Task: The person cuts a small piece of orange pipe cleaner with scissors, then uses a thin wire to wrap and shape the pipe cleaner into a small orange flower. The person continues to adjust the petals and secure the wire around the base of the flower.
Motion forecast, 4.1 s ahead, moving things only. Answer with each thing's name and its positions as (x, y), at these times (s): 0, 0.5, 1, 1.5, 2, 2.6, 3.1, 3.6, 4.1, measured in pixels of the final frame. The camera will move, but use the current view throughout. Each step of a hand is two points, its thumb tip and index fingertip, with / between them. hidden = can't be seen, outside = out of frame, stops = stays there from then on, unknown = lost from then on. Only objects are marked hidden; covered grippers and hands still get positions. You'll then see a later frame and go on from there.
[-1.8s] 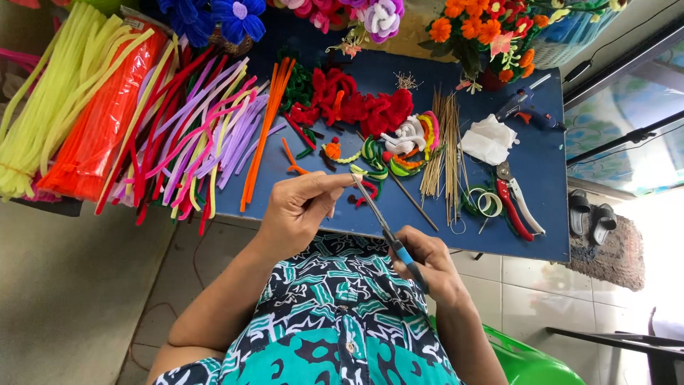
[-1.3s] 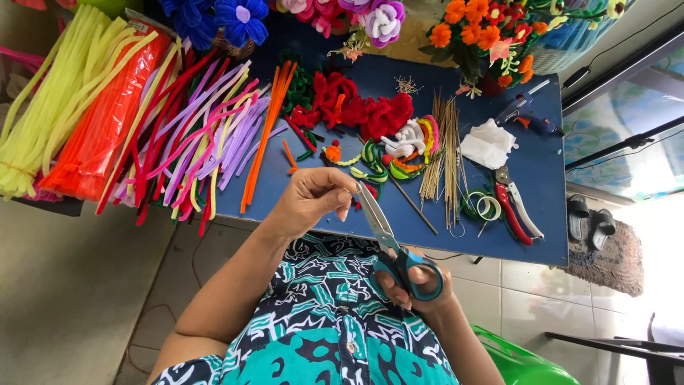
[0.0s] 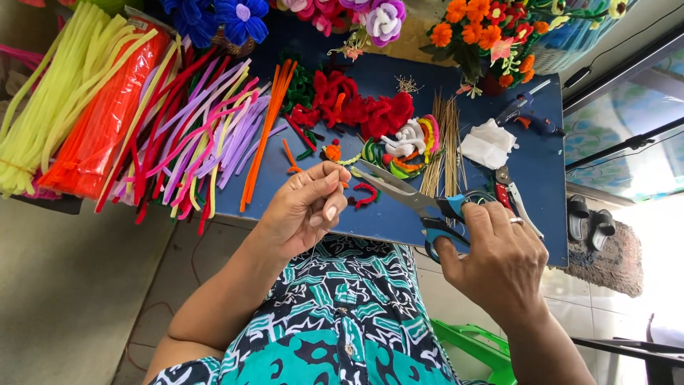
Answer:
blue-handled scissors: (430, 209) (430, 210) (429, 217) (428, 222) (418, 236) (424, 248) (436, 247) (458, 239) (457, 221)
thin wire: (320, 229) (347, 177) (350, 178) (351, 179) (354, 188) (364, 198) (372, 201) (390, 202) (388, 190)
left hand: (335, 176)/(345, 178) (341, 179)/(350, 181) (343, 182)/(353, 182) (344, 183)/(355, 183) (347, 193)/(355, 195) (357, 200)/(366, 203) (369, 201)/(376, 206) (387, 203)/(395, 208) (388, 192)/(392, 202)
right hand: (441, 232)/(467, 212) (439, 231)/(466, 211) (445, 233)/(469, 226) (441, 239)/(466, 237) (434, 265)/(439, 250) (436, 277)/(439, 277) (455, 285)/(450, 272) (460, 268)/(471, 245) (460, 239)/(477, 218)

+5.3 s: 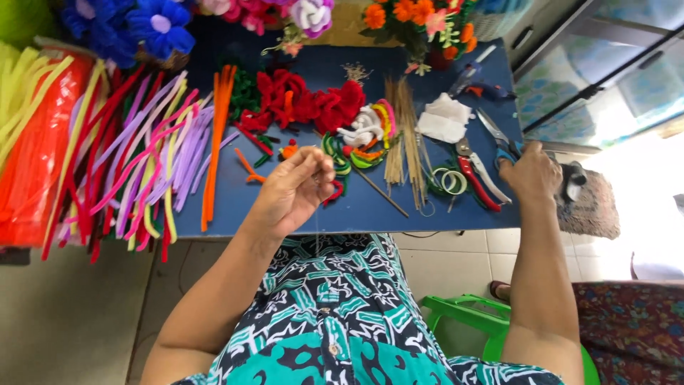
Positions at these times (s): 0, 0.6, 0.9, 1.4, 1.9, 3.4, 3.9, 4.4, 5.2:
blue-handled scissors: (502, 143) (481, 144) stops
thin wire: (317, 219) (358, 209) (355, 212) (353, 213) (409, 189) (383, 177) (383, 182) (379, 199) (364, 195)
small orange pipe cleaner flower: (289, 152) (289, 152) (289, 152) (289, 152) hidden (308, 152) (304, 153) (307, 156) (298, 154)
left hand: (314, 157)/(320, 155) (355, 207)/(361, 210) (342, 219)/(356, 223) (349, 218)/(366, 222) (299, 166)/(309, 154) (300, 151)/(312, 142) (299, 152)/(310, 142) (314, 162)/(315, 147) (307, 162)/(303, 143)
right hand: (502, 162)/(525, 154) (359, 209)/(361, 200) (356, 205)/(360, 211) (356, 212)/(355, 211) (413, 167)/(410, 177) (420, 194)/(416, 186) (415, 199)/(411, 190) (385, 208)/(373, 203) (372, 209)/(353, 200)

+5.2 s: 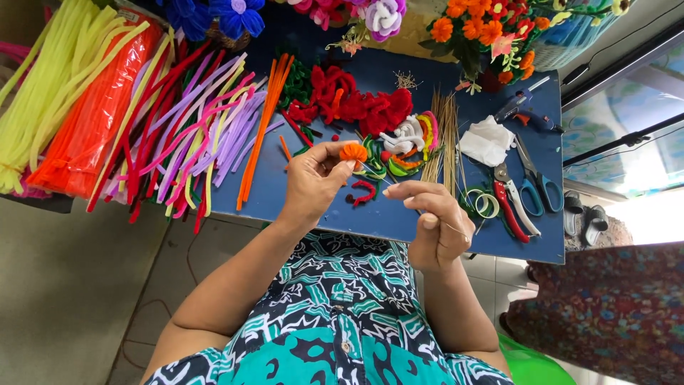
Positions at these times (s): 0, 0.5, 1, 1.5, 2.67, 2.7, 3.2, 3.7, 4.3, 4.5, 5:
thin wire: (419, 205) (417, 202) (417, 209) (403, 219) (349, 200) (350, 201) (367, 183) (390, 192) (409, 199) (404, 196) (384, 201)
small orange pipe cleaner flower: (354, 154) (353, 155) (357, 157) (361, 162) (358, 177) (357, 178) (352, 184) (358, 188) (360, 195) (363, 196) (365, 193)
left hand: (358, 162)/(357, 144) (355, 163)/(356, 148) (357, 165)/(358, 150) (360, 168)/(361, 151) (355, 182)/(361, 172) (354, 182)/(360, 172) (348, 187)/(357, 177) (346, 184)/(363, 178) (363, 197)/(374, 187) (366, 197)/(375, 187) (353, 182)/(372, 174)
right hand: (428, 221)/(404, 207) (411, 200)/(384, 189) (405, 202)/(382, 191) (385, 203)/(370, 193) (365, 177)/(355, 180) (365, 177)/(355, 180) (372, 187)/(376, 194) (399, 201)/(406, 208) (414, 205)/(418, 216) (401, 201)/(395, 184) (378, 200)/(377, 218)

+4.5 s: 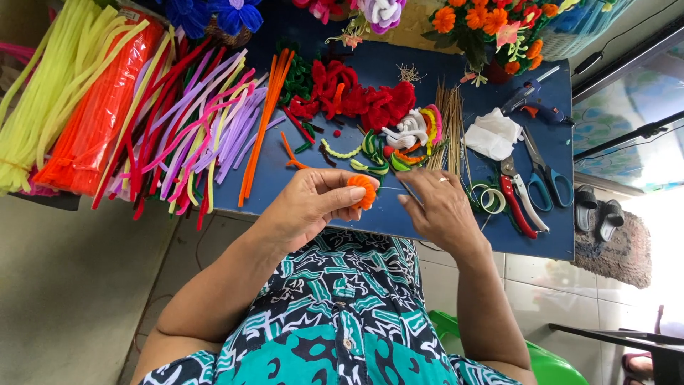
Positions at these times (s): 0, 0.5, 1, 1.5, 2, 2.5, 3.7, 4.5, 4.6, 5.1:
thin wire: (406, 191) (385, 197) (385, 187) (432, 218) (445, 226) (423, 215) (366, 207) (334, 149) (364, 185) (352, 175)
small orange pipe cleaner flower: (362, 191) (364, 188) (354, 183) (350, 168) (352, 170) (354, 172) (356, 180) (354, 173) (355, 179) (354, 193)
left hand: (365, 193)/(375, 183) (353, 178)/(372, 170) (346, 174)/(363, 163) (343, 170)/(352, 154) (344, 174)/(352, 157) (348, 175)/(350, 158) (352, 178)/(355, 163) (352, 178)/(353, 163) (354, 183)/(357, 168) (345, 189)/(360, 175)
right hand: (403, 196)/(398, 180) (379, 196)/(378, 214) (405, 193)/(388, 192) (492, 208)/(483, 203) (459, 234)/(456, 232) (433, 227)/(415, 219) (366, 199)/(355, 192) (370, 195)/(364, 192) (364, 190)/(367, 178) (366, 172)/(345, 174)

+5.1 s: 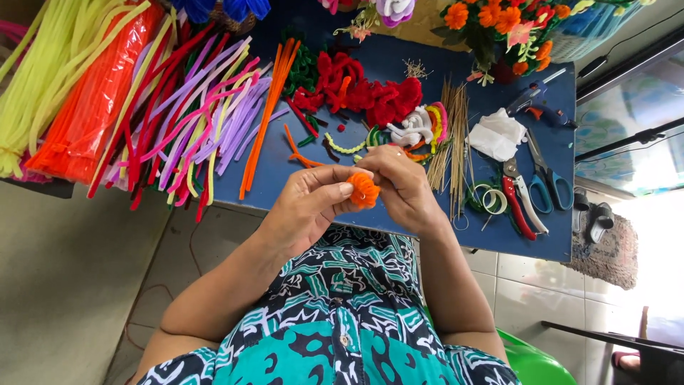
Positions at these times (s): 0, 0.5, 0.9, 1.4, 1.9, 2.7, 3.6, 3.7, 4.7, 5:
thin wire: (360, 171) (370, 174) (377, 176) (384, 186) (382, 189) (382, 189) (388, 197) (387, 200) (394, 204) (397, 205)
small orange pipe cleaner flower: (362, 190) (358, 191) (363, 184) (369, 180) (368, 184) (370, 183) (372, 197) (372, 200) (375, 203) (377, 203)
left hand: (354, 186)/(369, 172) (358, 189)/(371, 168) (354, 185)/(367, 161) (360, 178)/(364, 161) (355, 173)/(367, 168) (351, 171)/(365, 170) (379, 214)/(382, 176) (380, 219)/(383, 180) (385, 230)/(381, 181) (387, 227)/(387, 183)
right hand: (375, 170)/(353, 170) (376, 169)/(369, 179) (376, 176)/(377, 188) (375, 181)/(375, 193) (377, 188)/(377, 199) (381, 184)/(379, 197) (383, 195)/(378, 206) (385, 195)/(380, 207) (394, 198)/(386, 206) (398, 201)/(388, 210)

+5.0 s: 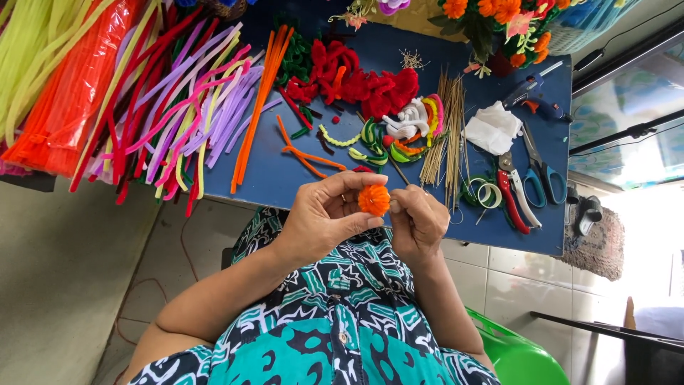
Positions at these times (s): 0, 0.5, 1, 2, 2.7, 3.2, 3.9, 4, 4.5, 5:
thin wire: (393, 201) (397, 203) (404, 185) (392, 201) (386, 206) (380, 209) (405, 213) (399, 213) (382, 209) (384, 211)
small orange pipe cleaner flower: (374, 199) (372, 199) (357, 176) (349, 194) (353, 196) (361, 205) (367, 204) (364, 201) (366, 204) (367, 206)
left hand: (385, 224)/(384, 179) (379, 222)/(380, 177) (365, 196)/(361, 149) (340, 194)/(356, 167) (344, 194)/(354, 172) (357, 204)/(367, 179) (355, 200)/(370, 178) (352, 197)/(367, 175) (352, 203)/(367, 179) (355, 210)/(369, 183)
right hand: (395, 197)/(384, 206) (402, 199)/(389, 205) (415, 192)/(401, 195) (406, 201)/(393, 202) (397, 208)/(383, 210) (388, 210)/(374, 208) (392, 211)/(374, 208) (383, 208)/(372, 212) (382, 209)/(371, 220) (388, 211)/(369, 220)

